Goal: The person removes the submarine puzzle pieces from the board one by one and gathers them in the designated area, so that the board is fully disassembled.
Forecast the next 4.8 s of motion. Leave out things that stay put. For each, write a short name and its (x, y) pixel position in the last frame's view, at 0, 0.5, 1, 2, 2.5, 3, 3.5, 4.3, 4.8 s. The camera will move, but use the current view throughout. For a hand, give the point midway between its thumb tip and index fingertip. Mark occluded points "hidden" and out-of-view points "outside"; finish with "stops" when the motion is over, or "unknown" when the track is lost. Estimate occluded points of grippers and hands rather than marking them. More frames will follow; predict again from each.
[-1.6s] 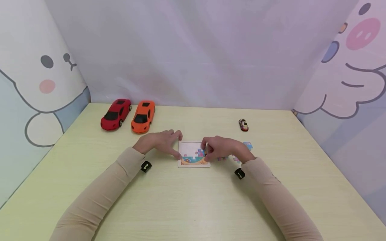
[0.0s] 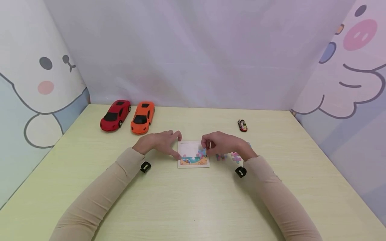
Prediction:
purple and blue puzzle piece: (202, 153) (219, 144) (241, 150) (250, 156) stops
right hand: (207, 152) (224, 144) (249, 149) (256, 155) (254, 153) (230, 147) (201, 152) (187, 162) (186, 157)

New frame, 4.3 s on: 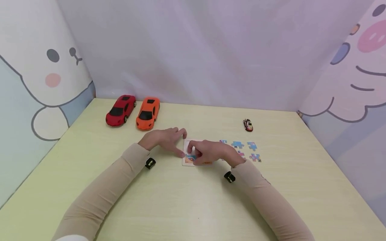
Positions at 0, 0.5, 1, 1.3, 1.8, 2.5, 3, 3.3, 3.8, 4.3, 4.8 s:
orange and teal corner puzzle piece: (190, 159) (190, 158) (205, 148) (221, 162) (228, 170) stops
teal edge puzzle piece: (199, 159) (199, 159) (199, 159) (199, 159) (199, 159) (199, 159) (198, 157) (199, 159) (199, 159) (210, 151) (239, 164)
right hand: (191, 160) (191, 156) (208, 145) (222, 158) (228, 167) (219, 162) (200, 159) (199, 161) (201, 162) (213, 152) (241, 164)

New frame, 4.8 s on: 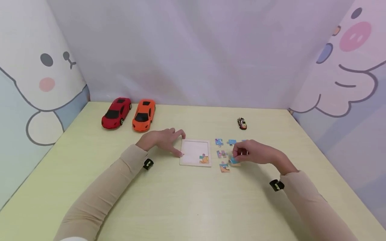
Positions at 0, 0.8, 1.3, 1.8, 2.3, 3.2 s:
teal edge puzzle piece: (235, 161) (240, 168) stops
yellow-orange corner puzzle piece: (204, 159) (204, 159) (204, 159) (203, 159) (204, 158) (248, 157)
right hand: (237, 161) (242, 166) (220, 160) (204, 159) (204, 158) (249, 155)

